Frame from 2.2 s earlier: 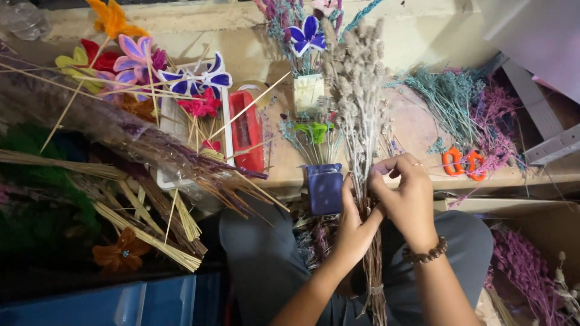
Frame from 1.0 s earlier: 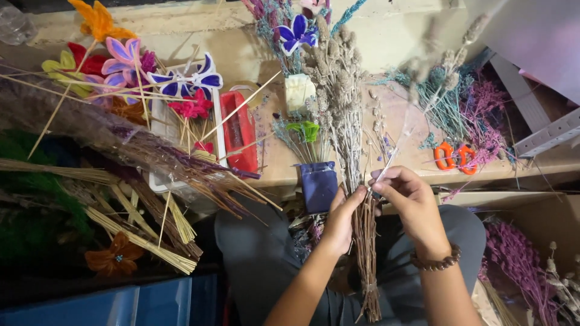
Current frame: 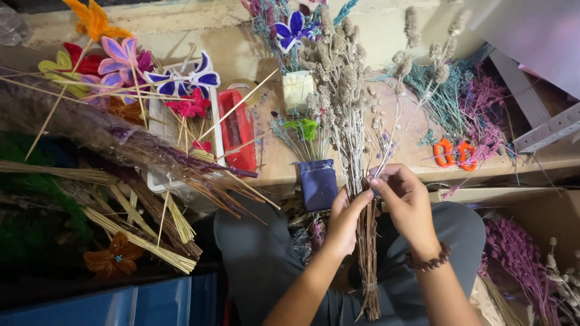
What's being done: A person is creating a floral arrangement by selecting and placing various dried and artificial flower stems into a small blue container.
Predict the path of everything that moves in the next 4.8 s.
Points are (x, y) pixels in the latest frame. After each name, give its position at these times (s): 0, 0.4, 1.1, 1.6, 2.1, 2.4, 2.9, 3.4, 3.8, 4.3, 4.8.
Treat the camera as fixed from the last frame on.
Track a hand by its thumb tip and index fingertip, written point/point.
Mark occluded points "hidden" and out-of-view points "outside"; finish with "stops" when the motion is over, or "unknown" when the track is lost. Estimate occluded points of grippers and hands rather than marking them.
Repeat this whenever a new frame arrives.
bundle of dried beige grass stems: (351, 149) (344, 152) (331, 157) (333, 151) (353, 139) (346, 141) (354, 141) (357, 143) (369, 139) (357, 144) (374, 152)
small dried beige sprig: (408, 104) (435, 211) (391, 256) (381, 104) hidden hidden hidden hidden hidden hidden hidden
thin dried beige stem: hidden hidden hidden hidden (378, 96) (380, 102) (410, 120) hidden hidden hidden hidden
left hand: (374, 192)/(363, 182) (357, 199)/(356, 194) (355, 185)/(353, 190) (349, 190)/(351, 186) (363, 169)/(339, 159) (356, 175)/(331, 171) (357, 177)/(338, 176) (355, 180)/(343, 174) (375, 191)/(353, 164) (368, 185)/(358, 172) (381, 197)/(369, 177)
right hand: (374, 181)/(375, 172) (370, 185)/(373, 186) (389, 200)/(387, 204) (389, 132)/(396, 122) (366, 157)/(370, 155) (379, 157)/(376, 158) (389, 156)/(386, 152) (391, 164)/(409, 143) (373, 155)/(382, 149) (397, 169)/(408, 154) (409, 164)/(395, 139)

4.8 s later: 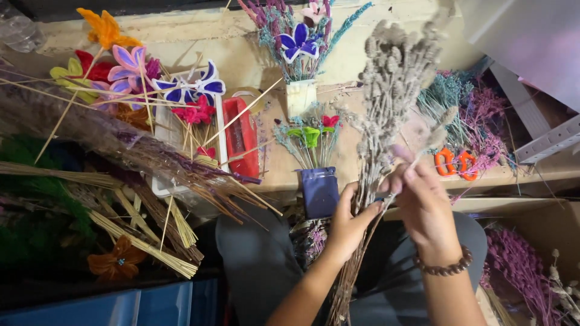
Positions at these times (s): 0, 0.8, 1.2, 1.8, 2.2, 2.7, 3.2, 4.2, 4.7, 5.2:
bundle of dried beige grass stems: (375, 158) (377, 154) (357, 158) (333, 172) (347, 157) (371, 137) (370, 148) (377, 152) (375, 160) (379, 163)
small dried beige sprig: (426, 149) (422, 146) (407, 244) (374, 273) (383, 115) hidden hidden hidden hidden hidden
left hand: (382, 203)/(370, 183) (379, 218)/(373, 194) (367, 209)/(347, 188) (357, 197)/(329, 183) (348, 192)/(353, 186) (371, 185)/(362, 166) (356, 193)/(351, 180) (367, 198)/(357, 182) (371, 201)/(362, 191) (383, 207)/(364, 191)
right hand: (409, 171)/(396, 147) (391, 203)/(401, 183) (380, 221)/(389, 214) (376, 242)/(379, 223) (393, 147)/(388, 145) (374, 169)/(379, 163) (372, 177)/(375, 177) (390, 167)/(396, 167) (416, 184)/(427, 181) (419, 189)/(440, 179)

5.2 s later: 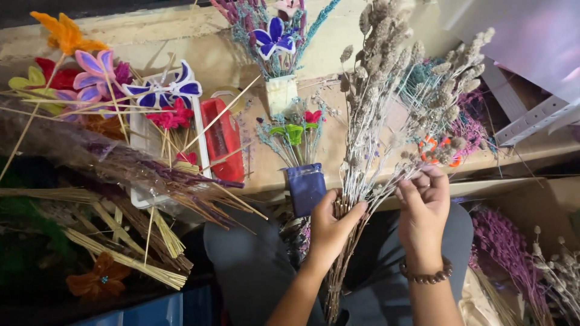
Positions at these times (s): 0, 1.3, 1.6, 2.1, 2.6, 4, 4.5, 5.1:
bundle of dried beige grass stems: (364, 158) (338, 154) (344, 160) (342, 159) (354, 153) (323, 159) (325, 161) (321, 163)
small dried beige sprig: hidden hidden hidden hidden hidden (427, 140) (397, 119) (397, 122)
left hand: (370, 203)/(351, 188) (366, 203)/(329, 179) (364, 225)/(331, 184) (352, 217)/(326, 185) (356, 220)/(340, 189) (326, 207)/(320, 187) (347, 212)/(334, 186) (343, 211)/(332, 190)
right hand: (405, 181)/(425, 171) (366, 200)/(362, 189) (368, 201)/(364, 189) (364, 206)/(360, 199) (364, 181)/(372, 164) (384, 189)/(386, 174) (372, 192)/(365, 173) (360, 195)/(355, 189)

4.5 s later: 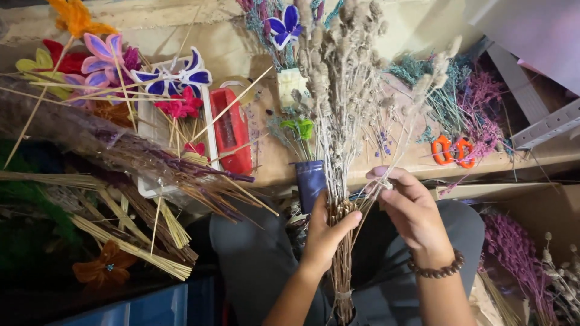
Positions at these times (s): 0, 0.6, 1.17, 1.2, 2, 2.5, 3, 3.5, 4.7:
bundle of dried beige grass stems: (337, 158) (332, 160) (339, 161) (339, 161) (340, 162) (342, 158) (335, 151) (317, 157) (337, 147)
small dried beige sprig: (415, 118) (416, 120) (434, 122) (434, 122) (392, 273) (383, 273) (397, 83) (386, 105) hidden
left hand: (359, 212)/(345, 184) (354, 210)/(343, 188) (364, 207)/(345, 190) (364, 207)/(345, 189) (359, 207)/(351, 191) (361, 191)/(352, 185) (361, 207)/(348, 189) (308, 193)/(329, 187) (346, 178)/(325, 166)
right hand: (384, 193)/(378, 172) (372, 194)/(367, 188) (365, 198)/(372, 192) (363, 198)/(371, 191) (372, 230)/(364, 216) (366, 218)/(355, 210) (389, 135)/(395, 132) (395, 157)/(390, 152) (368, 173)/(370, 175)

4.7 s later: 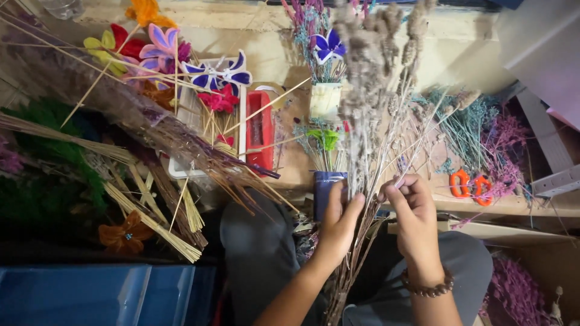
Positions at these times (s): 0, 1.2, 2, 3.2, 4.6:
bundle of dried beige grass stems: (364, 158) (366, 165) (388, 167) (373, 181) (395, 190)
long dried beige seed-head stems: (424, 136) (436, 175) (444, 155) (470, 173) (508, 160)
left hand: (369, 187)/(348, 175) (375, 201)/(363, 182) (386, 208)/(388, 213) (381, 203)/(379, 206) (410, 201)/(407, 210)
right hand: (391, 187)/(392, 189) (403, 191)/(397, 173) (393, 195)/(403, 185) (390, 201)/(399, 193) (423, 201)/(424, 199)

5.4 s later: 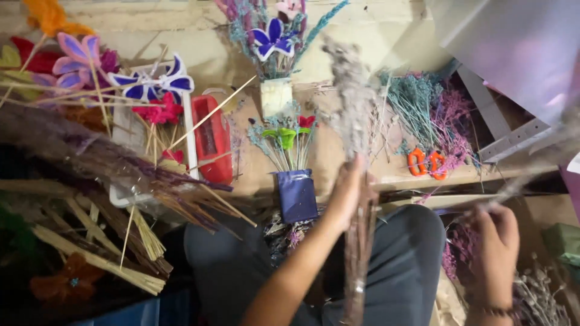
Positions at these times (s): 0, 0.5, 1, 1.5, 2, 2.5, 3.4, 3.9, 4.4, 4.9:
bundle of dried beige grass stems: (358, 163) (483, 177) (474, 277) stops
small blue container with flowers: (296, 196) (296, 196) (296, 184) (321, 236) (327, 247) (328, 253) (326, 254) (327, 254) (317, 255) (304, 174)
long dried beige seed-head stems: (512, 188) (532, 239) (514, 210) (488, 169) (469, 178) (469, 155) (457, 144) (451, 137) (414, 132) (336, 48)
left hand: (359, 155)/(370, 170) (487, 207)/(460, 188) (316, 200)/(278, 172) (304, 248)/(304, 201) (298, 255)/(301, 207) (266, 267)/(274, 222) (260, 270)/(270, 223) (289, 266)/(298, 214) (293, 265)/(303, 211) (320, 200)/(278, 147)
right hand: (478, 211)/(477, 211) (505, 294)/(511, 294) (502, 309)/(496, 303) (442, 217)/(436, 211) (392, 206)/(403, 199) (385, 211)/(401, 213) (377, 217)/(388, 211) (379, 209)/(385, 216) (354, 210)/(362, 219) (355, 151)/(357, 149)

